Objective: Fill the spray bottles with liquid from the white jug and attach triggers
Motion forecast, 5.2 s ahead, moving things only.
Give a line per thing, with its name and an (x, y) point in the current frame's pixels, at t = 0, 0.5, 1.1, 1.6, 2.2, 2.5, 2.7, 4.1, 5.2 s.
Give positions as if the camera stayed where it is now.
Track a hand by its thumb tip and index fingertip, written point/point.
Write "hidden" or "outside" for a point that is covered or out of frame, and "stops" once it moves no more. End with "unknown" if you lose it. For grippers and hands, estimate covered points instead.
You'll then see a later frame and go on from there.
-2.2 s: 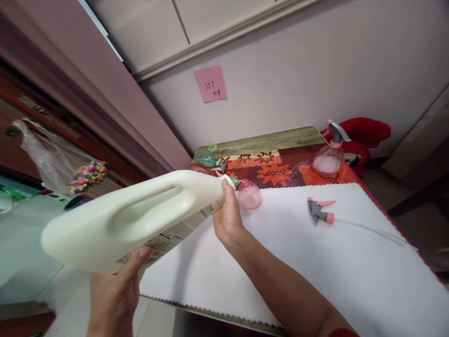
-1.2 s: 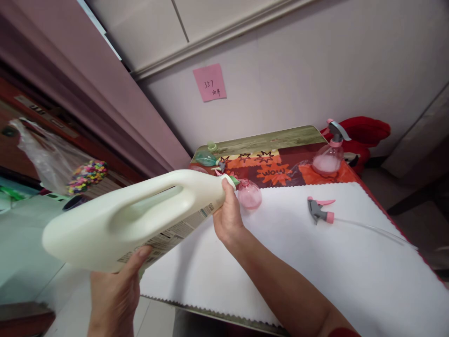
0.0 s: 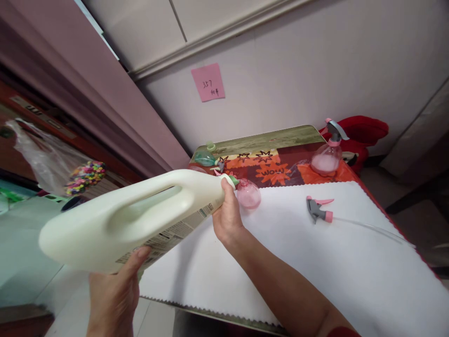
white jug with green spout: (140, 219) (175, 213) (183, 210) (172, 207) stops
pink translucent spray bottle: (248, 195) (248, 195) (248, 195) (248, 195) (248, 195) (248, 191) (247, 191) (177, 293) (194, 301)
grey and pink spray trigger: (318, 211) (318, 211) (318, 211) (318, 211) (316, 209) (318, 209) (322, 204) (184, 207) (193, 203)
left hand: (151, 240)/(129, 225) (173, 246)/(165, 229) (183, 248)/(179, 243) (197, 262)/(193, 252) (246, 220)/(229, 200) (263, 201)/(241, 187) (260, 199)/(238, 189) outside/(171, 268) (172, 270)/(218, 304)
right hand: (226, 178)/(218, 177) (187, 206)/(206, 174) (163, 227)/(184, 189) (156, 225)/(171, 185) (326, 223)/(324, 214) (329, 221)/(323, 216) (329, 213)/(322, 208) (144, 266)/(143, 252) (141, 260)/(168, 268)

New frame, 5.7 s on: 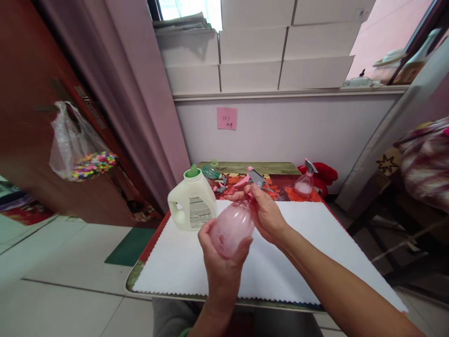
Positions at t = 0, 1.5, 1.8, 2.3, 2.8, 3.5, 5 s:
pink translucent spray bottle: (232, 229) (244, 228) (242, 222) (246, 224) (237, 218) (313, 198) (318, 197)
grey and pink spray trigger: (254, 179) (264, 175) (265, 173) (263, 179) (243, 183) (321, 178) (324, 179)
left hand: (247, 234)/(215, 220) (222, 214)/(252, 224) (253, 235)/(226, 215) (225, 214)/(251, 218) (216, 216)/(231, 208) (235, 242)/(228, 228) (231, 249)/(226, 235)
right hand: (253, 181)/(245, 194) (256, 182)/(249, 198) (256, 177)/(245, 195) (255, 184)/(243, 201) (235, 228)/(241, 196) (302, 204)/(319, 197) (304, 204)/(331, 196)

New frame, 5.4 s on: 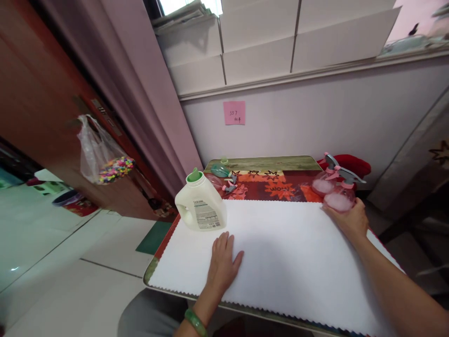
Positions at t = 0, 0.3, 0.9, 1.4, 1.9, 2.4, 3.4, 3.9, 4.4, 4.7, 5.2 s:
pink translucent spray bottle: (215, 182) (215, 182) (215, 182) (210, 180) (233, 168) (236, 219) (253, 247) (259, 247) (228, 240) (246, 217) (260, 199)
grey and pink spray trigger: (229, 188) (229, 188) (229, 188) (226, 185) (256, 170) (252, 184) (282, 199) (294, 195) (320, 183) (330, 218) (335, 226)
left hand: (238, 252)/(233, 237) (238, 252)/(233, 237) (235, 253)/(233, 233) (234, 254)/(232, 234) (235, 251)/(235, 234) (226, 214)/(234, 214) (241, 248)/(254, 242) (237, 236)/(252, 234) (209, 237)/(227, 233) (250, 227)/(246, 218) (270, 209)/(253, 196)
right hand: (323, 206)/(355, 198) (326, 203)/(354, 198) (318, 207)/(316, 200) (220, 189)/(221, 183) (249, 175)/(252, 173) (261, 167)/(263, 166) (272, 203)/(272, 220) (282, 192)/(281, 210) (309, 189)/(315, 187) (336, 228)/(337, 223) (348, 236)/(347, 216)

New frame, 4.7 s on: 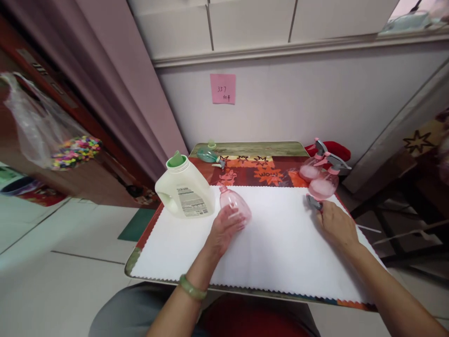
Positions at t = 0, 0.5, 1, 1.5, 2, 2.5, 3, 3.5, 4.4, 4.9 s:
white jug with green spout: (184, 189) (184, 189) (184, 189) (184, 189) (187, 194) (193, 192) (191, 186) (168, 200) (183, 194) (180, 190)
pink translucent spray bottle: (235, 206) (249, 186) stops
left hand: (239, 216)/(235, 206) (259, 196)/(242, 184) (252, 209)/(240, 197) (171, 236)/(166, 237) (186, 221)/(179, 225) (165, 215)/(180, 209) (155, 206)/(146, 202) (146, 229)/(148, 205) (172, 210)/(161, 203) (168, 205)/(157, 200)
right hand: (319, 213)/(320, 207) (330, 220)/(331, 201) (270, 225)/(266, 209) (195, 204)/(209, 176) (201, 205)/(204, 185) (207, 205)/(211, 184) (205, 194)/(203, 179) (215, 182)/(206, 171) (240, 171)/(232, 171) (239, 172)/(232, 171)

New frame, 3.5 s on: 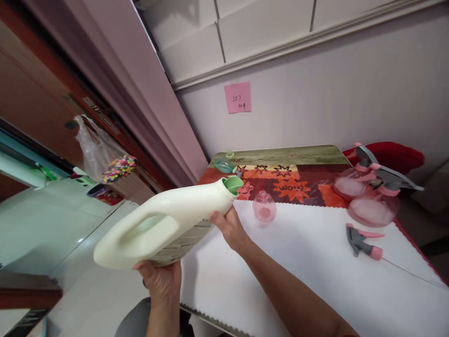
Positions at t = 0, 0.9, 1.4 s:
white jug with green spout: (168, 225) (191, 214) (188, 211)
left hand: (137, 262)/(151, 228) (172, 236)/(167, 224) (166, 232)/(162, 222)
right hand: (211, 211)/(206, 194) (248, 191)/(242, 188) (247, 192)/(241, 189)

